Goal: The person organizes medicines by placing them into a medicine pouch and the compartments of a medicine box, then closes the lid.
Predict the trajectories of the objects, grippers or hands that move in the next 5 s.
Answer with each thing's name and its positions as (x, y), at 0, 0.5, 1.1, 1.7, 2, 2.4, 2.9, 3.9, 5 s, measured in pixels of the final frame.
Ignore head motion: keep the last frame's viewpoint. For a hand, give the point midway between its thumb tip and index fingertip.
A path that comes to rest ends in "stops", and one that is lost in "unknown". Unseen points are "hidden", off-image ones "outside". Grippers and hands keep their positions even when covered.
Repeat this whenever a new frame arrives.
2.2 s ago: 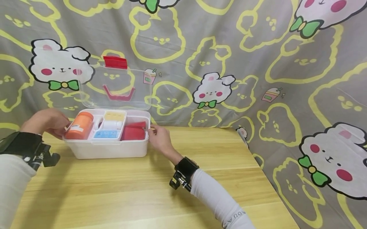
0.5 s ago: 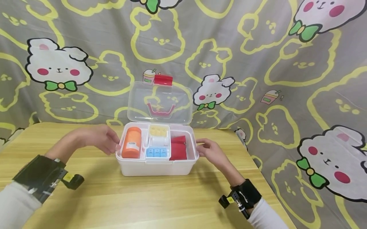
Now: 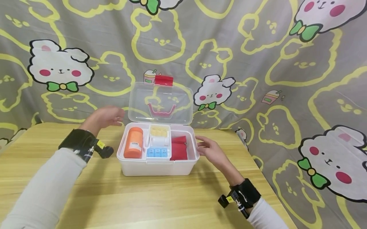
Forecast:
left hand: (121, 113) (126, 109) (130, 105) (125, 95) (124, 93) (125, 95) (124, 100) (127, 121) (129, 138)
right hand: (197, 143) (197, 143) (197, 143) (196, 143) (197, 143) (197, 141) (209, 105) (197, 127) (194, 150)

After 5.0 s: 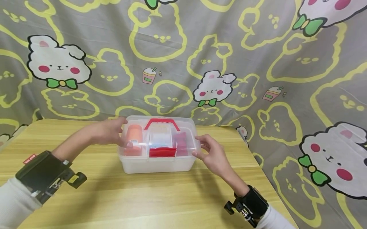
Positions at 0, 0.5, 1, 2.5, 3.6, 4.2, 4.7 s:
white medicine box with clear lid and red handle: (159, 144) (159, 145) (160, 144) (160, 144) (159, 143) (160, 139) (160, 127)
left hand: (128, 135) (138, 132) (155, 139) (154, 151) (154, 151) (154, 146) (154, 131)
right hand: (194, 147) (195, 148) (195, 148) (170, 151) (170, 151) (170, 146) (168, 131)

